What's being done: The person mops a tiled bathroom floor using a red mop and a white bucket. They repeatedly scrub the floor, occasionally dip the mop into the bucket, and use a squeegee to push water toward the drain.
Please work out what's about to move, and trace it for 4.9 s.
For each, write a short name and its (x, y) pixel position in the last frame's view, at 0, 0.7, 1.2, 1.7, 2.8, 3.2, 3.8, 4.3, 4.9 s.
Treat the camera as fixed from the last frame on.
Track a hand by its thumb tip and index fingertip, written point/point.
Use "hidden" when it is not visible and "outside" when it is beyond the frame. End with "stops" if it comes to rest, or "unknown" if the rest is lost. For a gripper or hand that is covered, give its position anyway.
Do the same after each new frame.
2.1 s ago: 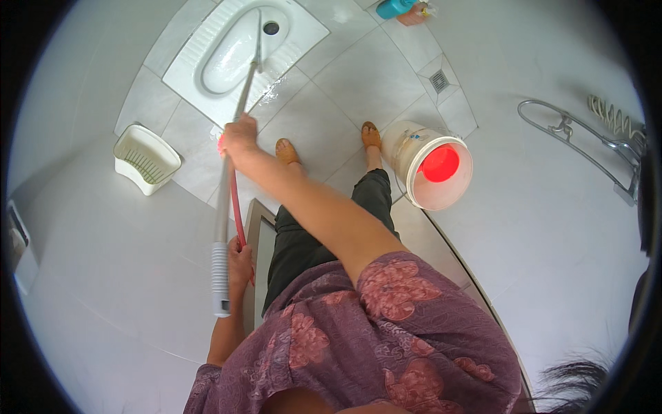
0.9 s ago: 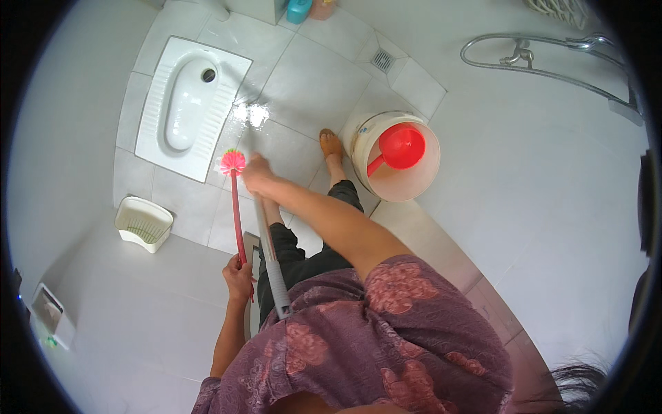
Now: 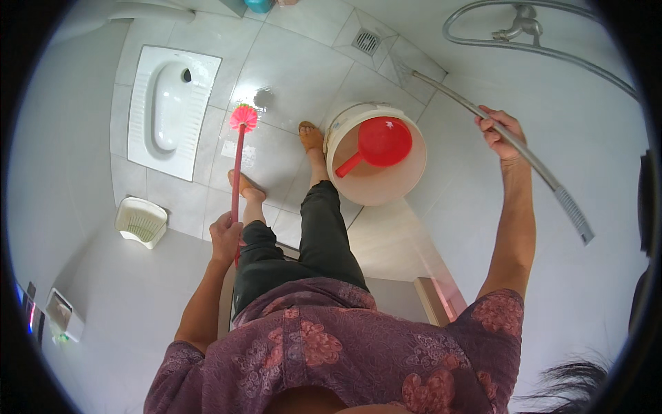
long metal-handled grey squeegee: (486, 117) (479, 76) stops
red long-handled scrub brush: (237, 176) (276, 144) (276, 184) (296, 137) (266, 169) (245, 183) (251, 183) (266, 153) (272, 129)
left hand: (238, 225)/(241, 216) (283, 181)/(285, 175) (285, 235)/(283, 235) (310, 266)/(288, 263) (315, 267)/(294, 266) (314, 266)/(296, 266) (312, 265)/(295, 266) (309, 266)/(291, 266) (304, 262)/(285, 260)
right hand: (494, 113)/(482, 108) (383, 128)/(374, 131) (291, 206)/(293, 207) (316, 155)/(312, 144) (297, 185)/(293, 177) (270, 191)/(263, 184) (285, 194)/(280, 186) (268, 168)/(269, 167) (271, 152)/(278, 150)

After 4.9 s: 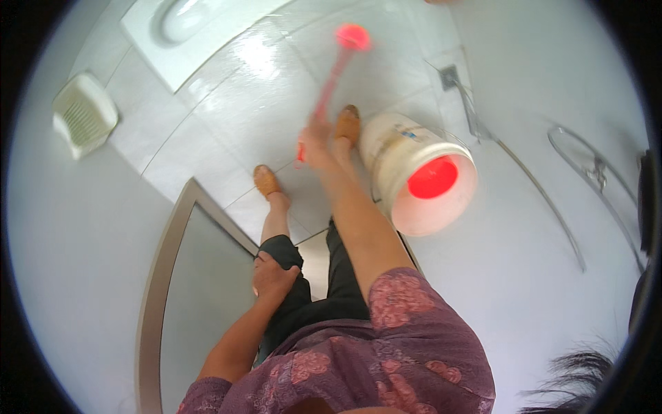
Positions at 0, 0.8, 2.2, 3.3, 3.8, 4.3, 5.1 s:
red long-handled scrub brush: (328, 91) (418, 108) (443, 99) (448, 94) (444, 76) (452, 101) (437, 76)
right hand: (311, 116)/(316, 117) (406, 107)/(403, 108) (429, 97)/(429, 99) (433, 101)/(431, 100) (433, 78)/(434, 81) (436, 95)/(436, 96) (421, 83)/(417, 86)

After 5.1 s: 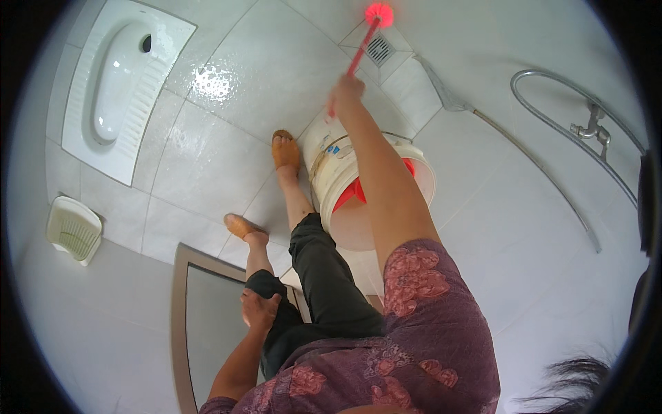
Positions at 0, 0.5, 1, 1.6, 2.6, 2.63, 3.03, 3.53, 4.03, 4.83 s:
red long-handled scrub brush: (356, 60) (338, 49) (323, 46) (367, 100) (286, 128) (300, 129) (213, 157) (310, 130) (342, 109) (310, 69)
right hand: (341, 77)/(338, 82) (326, 64)/(325, 70) (309, 53)/(304, 59) (340, 94)/(333, 98) (253, 146)/(246, 158) (269, 138)/(260, 148) (200, 165)/(189, 181) (283, 121)/(269, 133) (315, 110)/(309, 124) (296, 98)/(298, 100)

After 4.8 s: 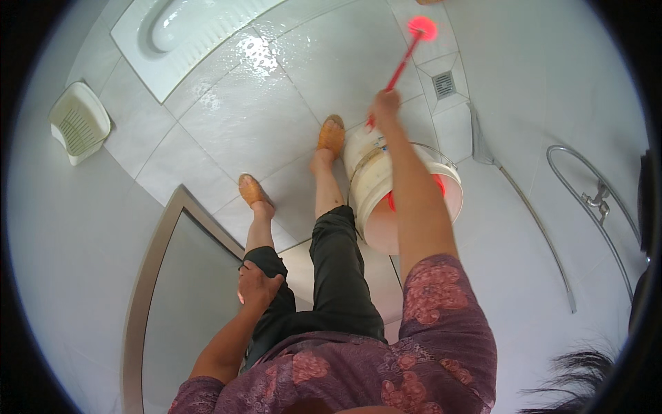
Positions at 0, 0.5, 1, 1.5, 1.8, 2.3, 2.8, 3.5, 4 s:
red long-handled scrub brush: (397, 75) (362, 91) (273, 111) (232, 142) (353, 132) (329, 150) (267, 172) (308, 153) (235, 150)
left hand: (277, 277)/(249, 267) (273, 284)/(249, 275) (267, 286)/(244, 276) (257, 290)/(236, 276) (262, 293)/(240, 280) (266, 295)/(244, 282) (267, 294)/(245, 282) (264, 293)/(242, 281) (269, 286)/(245, 272)
right hand: (375, 93)/(375, 95) (350, 118)/(345, 124) (280, 140)/(279, 146) (247, 167)/(247, 161) (327, 149)/(323, 158) (314, 179)/(314, 177) (268, 202)/(269, 199) (295, 178)/(293, 180) (241, 185)/(243, 182)

